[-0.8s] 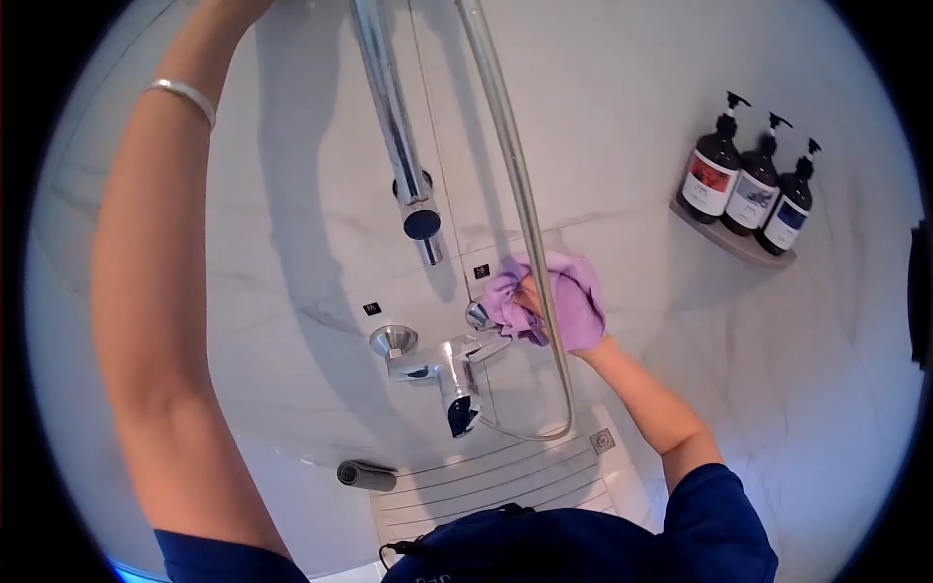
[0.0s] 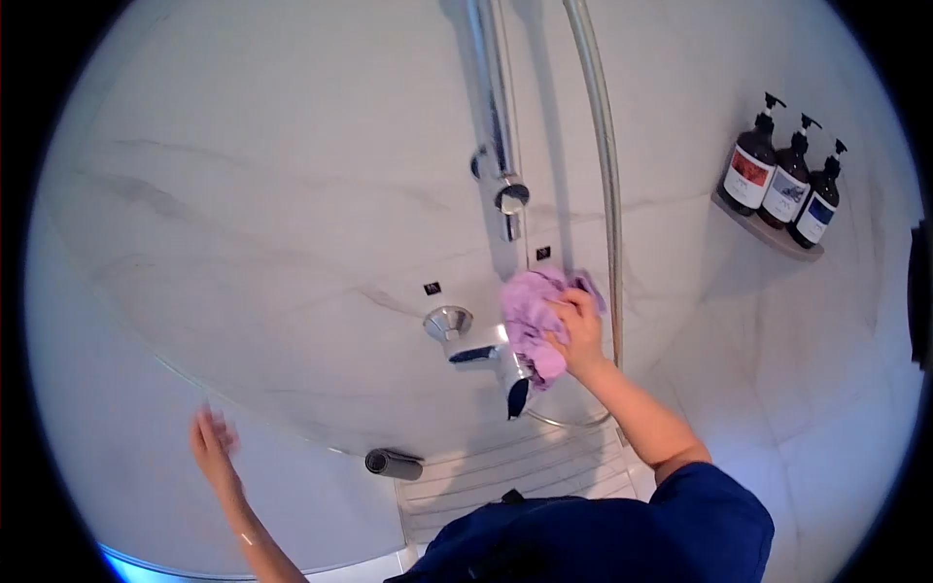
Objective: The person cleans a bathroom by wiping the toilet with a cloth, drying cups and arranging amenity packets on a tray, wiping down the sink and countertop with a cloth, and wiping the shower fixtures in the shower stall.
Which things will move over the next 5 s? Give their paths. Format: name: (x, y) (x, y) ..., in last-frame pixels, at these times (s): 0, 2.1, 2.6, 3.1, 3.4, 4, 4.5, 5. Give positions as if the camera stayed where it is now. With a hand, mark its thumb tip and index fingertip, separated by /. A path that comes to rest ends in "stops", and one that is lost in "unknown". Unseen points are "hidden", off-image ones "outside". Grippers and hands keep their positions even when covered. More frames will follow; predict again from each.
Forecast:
purple cleaning cloth: (539, 318) (355, 333) (470, 470) (544, 335) (564, 348) outside outside outside
left hand: (202, 416)/(204, 404) (361, 472)/(366, 473) (398, 475)/(400, 473) (557, 381)/(546, 345) (542, 391)/(533, 358) (583, 417)/(561, 362) (556, 395)/(544, 362) (517, 566)/(520, 556)
right hand: (548, 328)/(553, 304) (338, 367)/(320, 356) (478, 465)/(468, 454) (554, 349)/(550, 311) (574, 368)/(571, 342) (589, 580)/(603, 574) outside outside

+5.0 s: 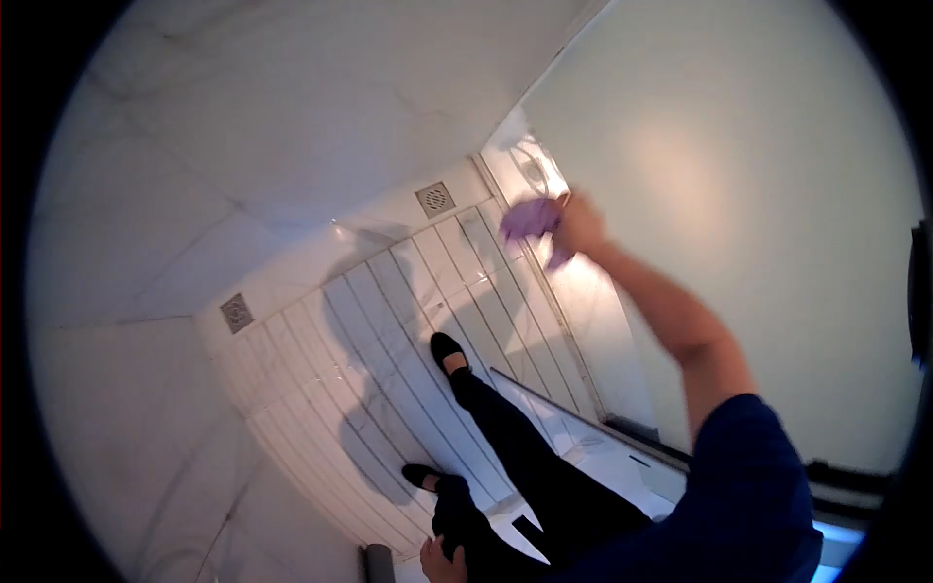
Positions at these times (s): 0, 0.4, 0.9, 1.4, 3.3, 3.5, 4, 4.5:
purple cleaning cloth: (536, 224) (560, 248) (583, 271) (599, 289) (631, 451) (484, 560) outside outside
frosted glass shower door with black handle: (620, 463) (620, 463) (620, 463) (620, 463) (620, 463) (620, 463) (796, 355) (770, 306)
left hand: (461, 545)/(442, 536) (454, 489)/(426, 483) (431, 481)/(416, 484) (462, 461)/(440, 457) (609, 435)/(596, 438) (517, 496)/(512, 500) outside outside
right hand: (558, 231)/(553, 211) (559, 125)/(557, 118) (620, 377)/(620, 376) (607, 293)/(598, 277) (645, 547)/(643, 539) outside (763, 562)/(792, 531) (764, 550)/(788, 520)

